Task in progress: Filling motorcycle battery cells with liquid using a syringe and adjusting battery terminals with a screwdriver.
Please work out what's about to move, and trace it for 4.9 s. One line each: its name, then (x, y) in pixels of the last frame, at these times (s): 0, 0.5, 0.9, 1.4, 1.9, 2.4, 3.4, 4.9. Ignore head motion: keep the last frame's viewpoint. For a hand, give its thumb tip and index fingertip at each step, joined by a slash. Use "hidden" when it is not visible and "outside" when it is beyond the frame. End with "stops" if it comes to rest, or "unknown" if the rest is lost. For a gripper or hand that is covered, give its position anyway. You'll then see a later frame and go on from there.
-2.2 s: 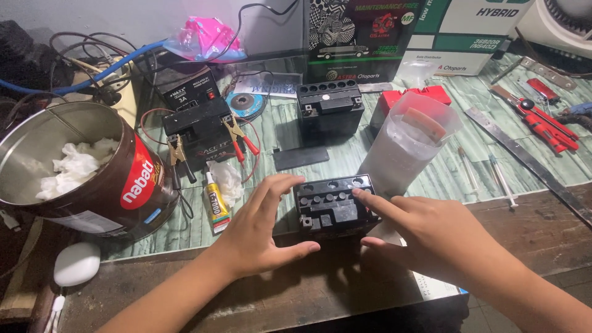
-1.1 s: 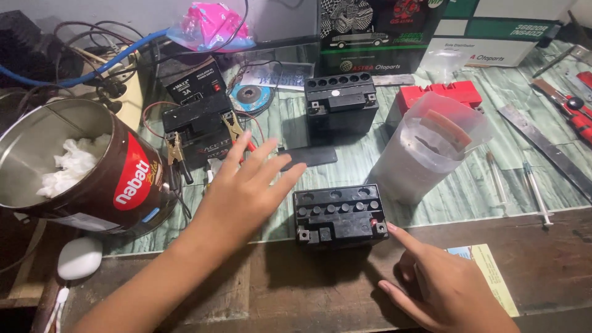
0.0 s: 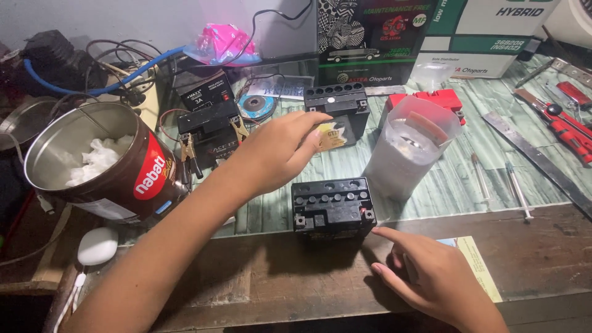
black battery cover with yellow label: (326, 136) (334, 177) (331, 181) (328, 183) (327, 189) stops
left hand: (317, 134)/(327, 122) (319, 171)/(346, 151) (316, 174)/(340, 164) (309, 172)/(326, 165) (289, 203)/(301, 179) (291, 210)/(298, 184) (294, 212)/(292, 182) (295, 212)/(291, 185)
right hand: (377, 269)/(375, 232) (394, 263)/(391, 226) (373, 207)/(365, 177) (370, 201)/(364, 186) (372, 207)/(367, 196) stops

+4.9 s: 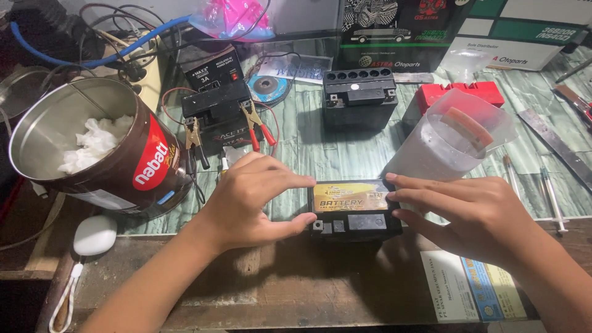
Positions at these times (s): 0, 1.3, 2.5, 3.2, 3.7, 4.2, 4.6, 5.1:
left hand: (313, 217)/(310, 186) (311, 215)/(320, 184) (346, 257)/(346, 214) (344, 255)/(348, 212) stops
right hand: (399, 213)/(396, 200) (395, 216)/(395, 203) outside outside outside outside outside outside/(585, 207)

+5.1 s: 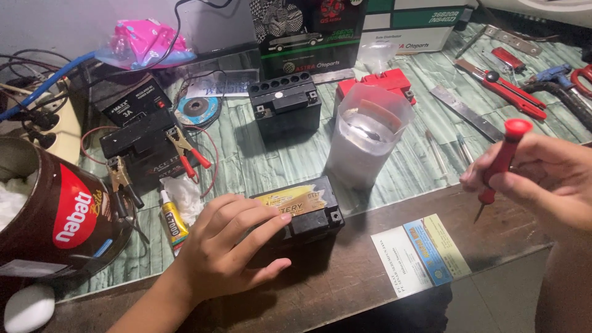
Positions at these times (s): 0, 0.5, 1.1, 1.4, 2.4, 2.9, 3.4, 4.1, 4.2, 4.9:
black battery cover with yellow label: (291, 199) (292, 200) (289, 200) (288, 201) (274, 206) (269, 208) (282, 204) (293, 201) (293, 201) (288, 202)
red and black screwdriver: (500, 165) (416, 184) (382, 184) (390, 180) (322, 202) (314, 204) (321, 180) (387, 172) (371, 174) (370, 187)
left hand: (292, 259)/(285, 218) (291, 261)/(283, 217) (288, 262)/(282, 217) (288, 262)/(282, 217) (276, 259)/(254, 206) (275, 257)/(252, 204) (279, 257)/(257, 205) (285, 248)/(283, 215) (285, 249)/(284, 214) (275, 257)/(262, 208)
right hand: (494, 173)/(485, 165) (393, 200)/(387, 182) (358, 201)/(356, 192) (362, 193)/(361, 186) (297, 216)/(289, 212) (289, 218)/(281, 213) (293, 189)/(290, 186) (349, 186)/(355, 183) (344, 189)/(349, 188) (343, 198)/(344, 195)

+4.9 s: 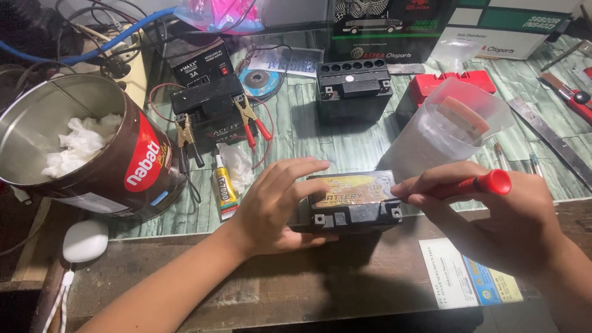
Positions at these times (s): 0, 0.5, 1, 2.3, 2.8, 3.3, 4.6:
red and black screwdriver: (449, 190) (501, 215) (475, 210) (545, 284) outside outside (590, 120)
left hand: (331, 241)/(325, 189) (335, 240)/(331, 201) (338, 238)/(333, 200) (340, 235)/(342, 198) stops
right hand: (415, 196)/(418, 192) (450, 203)/(448, 203) (436, 203)/(433, 199) (508, 275)/(494, 252) outside outside (563, 149)/(579, 147)

